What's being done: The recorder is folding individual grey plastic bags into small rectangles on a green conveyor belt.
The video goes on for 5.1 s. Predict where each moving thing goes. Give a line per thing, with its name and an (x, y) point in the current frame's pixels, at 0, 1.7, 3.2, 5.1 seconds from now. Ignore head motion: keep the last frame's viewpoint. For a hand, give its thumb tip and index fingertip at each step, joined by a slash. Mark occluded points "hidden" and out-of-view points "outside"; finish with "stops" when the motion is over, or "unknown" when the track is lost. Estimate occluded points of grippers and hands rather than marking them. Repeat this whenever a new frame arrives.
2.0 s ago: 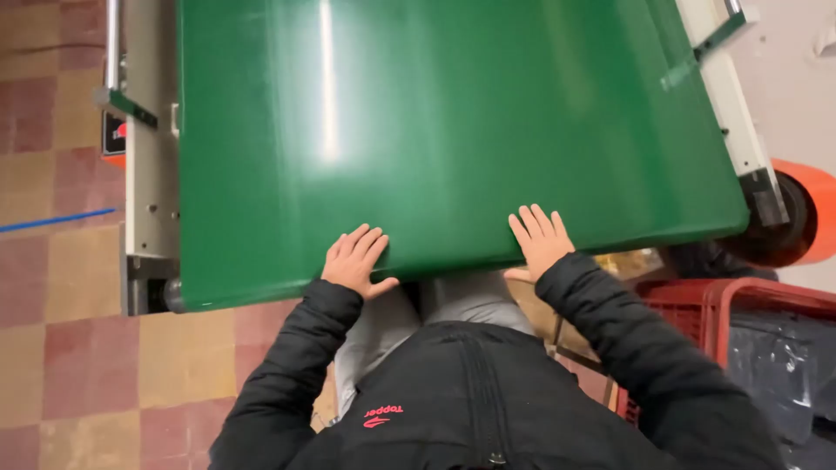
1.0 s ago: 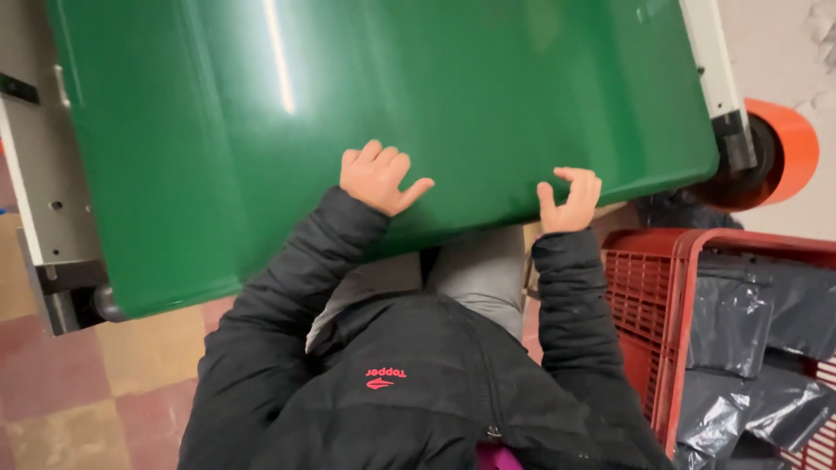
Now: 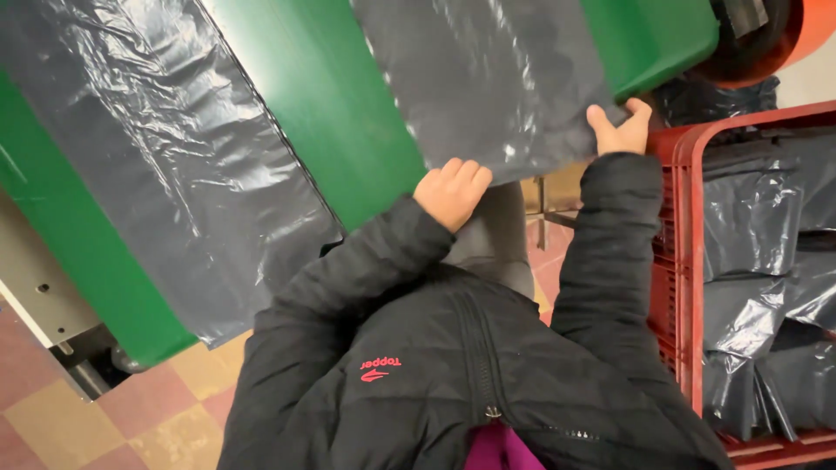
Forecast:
grey plastic bag: (490, 81) (428, 12) (492, 43) outside
grey plastic bag: (170, 157) (170, 157) (170, 157) outside
left hand: (475, 186)/(476, 185) outside (453, 28)/(425, 18) outside
right hand: (594, 113)/(629, 101) outside (515, 65)/(513, 50) outside

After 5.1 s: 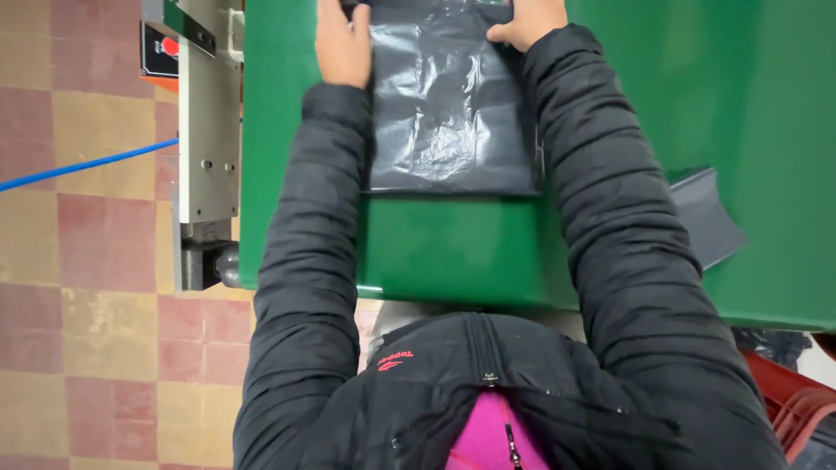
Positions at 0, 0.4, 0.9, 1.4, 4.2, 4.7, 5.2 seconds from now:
grey plastic bag: (451, 102) (443, 150) (443, 209) (471, 227) hidden hidden hidden
left hand: (371, 10)/outside (353, 107)/(402, 103) (379, 232)/(367, 200) (438, 240)/(433, 240) (672, 377)/(672, 368) (610, 353)/(607, 353) (616, 353)/(589, 345)
right hand: (490, 32)/(511, 7) (489, 107)/(490, 94) (490, 223)/(486, 218) (462, 273)/(459, 261) unknown

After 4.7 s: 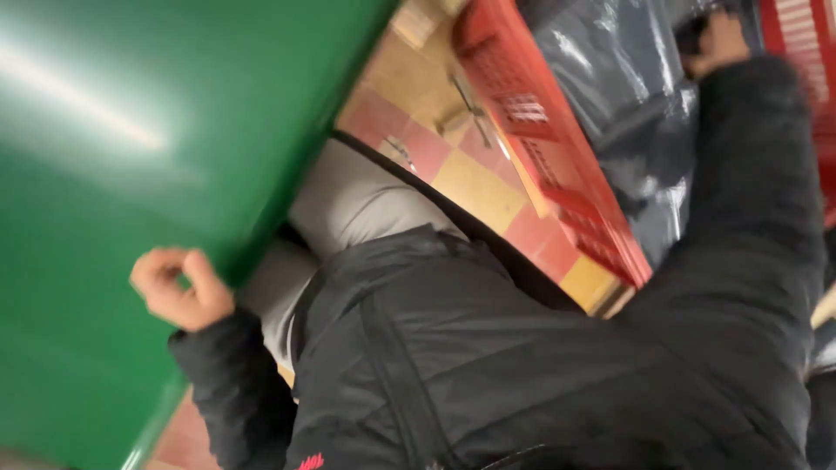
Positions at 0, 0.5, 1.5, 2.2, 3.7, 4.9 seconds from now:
grey plastic bag: hidden hidden (250, 77) (197, 191) (21, 82) (160, 57)
left hand: (192, 253)/(184, 259) (203, 242)/(180, 263) (262, 239)/(213, 206) (194, 387)/(184, 372) outside (63, 90)/(100, 108)
right hand: (685, 61)/(700, 33) (507, 20)/outside (331, 35)/outside (352, 203)/(337, 168) unknown

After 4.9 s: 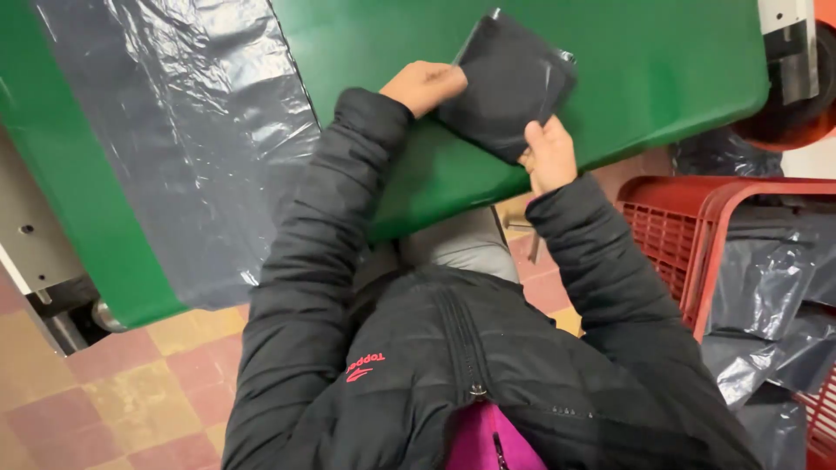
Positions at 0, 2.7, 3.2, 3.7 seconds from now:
grey plastic bag: (507, 86) (445, 1) stops
grey plastic bag: (189, 137) (289, 0) (287, 40) (309, 52)
left hand: (455, 66)/(453, 89) outside outside (187, 151)/(152, 113)

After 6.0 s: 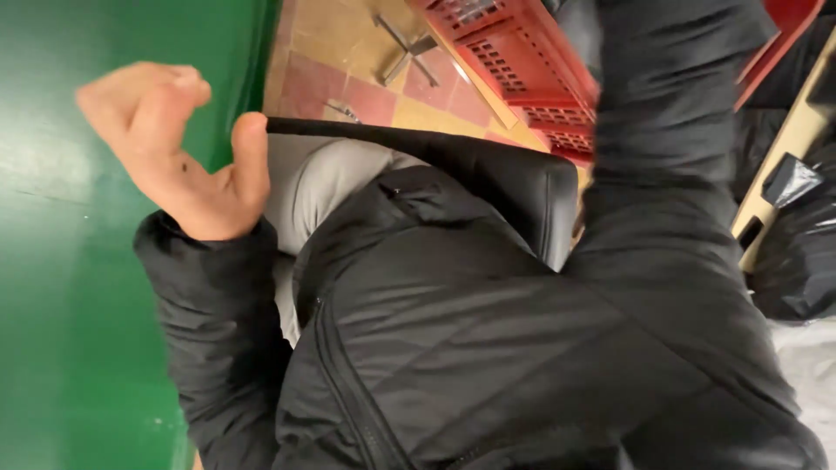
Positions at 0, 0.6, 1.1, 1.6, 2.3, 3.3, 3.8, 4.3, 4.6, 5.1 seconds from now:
left hand: (240, 93)/(185, 68) (165, 198)/(138, 196) (182, 223)/(152, 227) (183, 225)/(105, 218) (127, 136)/(104, 123) outside outside outside outside (5, 189)/outside

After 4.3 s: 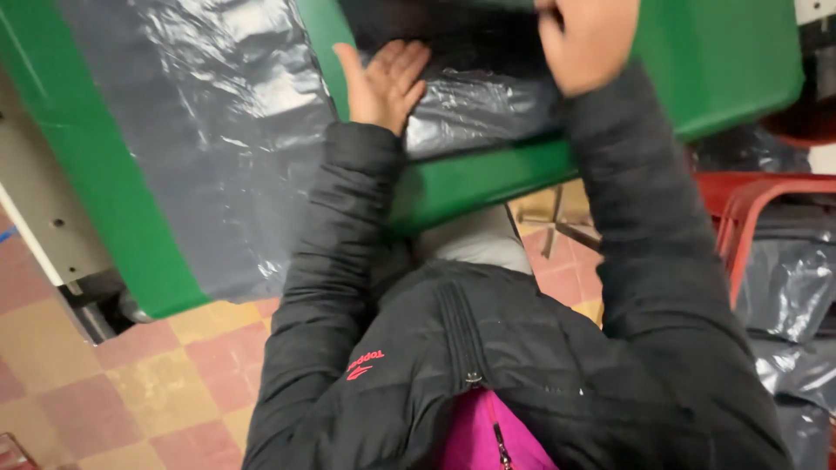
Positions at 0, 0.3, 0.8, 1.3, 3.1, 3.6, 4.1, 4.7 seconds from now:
grey plastic bag: (470, 78) (479, 92) (492, 104) (530, 88) (540, 35) stops
grey plastic bag: (209, 144) (209, 144) (209, 144) (209, 144) (306, 134) (297, 65) (307, 101) (280, 127)
left hand: (346, 42)/(408, 37) (352, 64)/(373, 51) (434, 165)/(429, 160) (485, 49)/(490, 94) (153, 179)/(167, 158) (172, 50)/(141, 30) (180, 93)/(215, 63) (239, 199)/(214, 180)

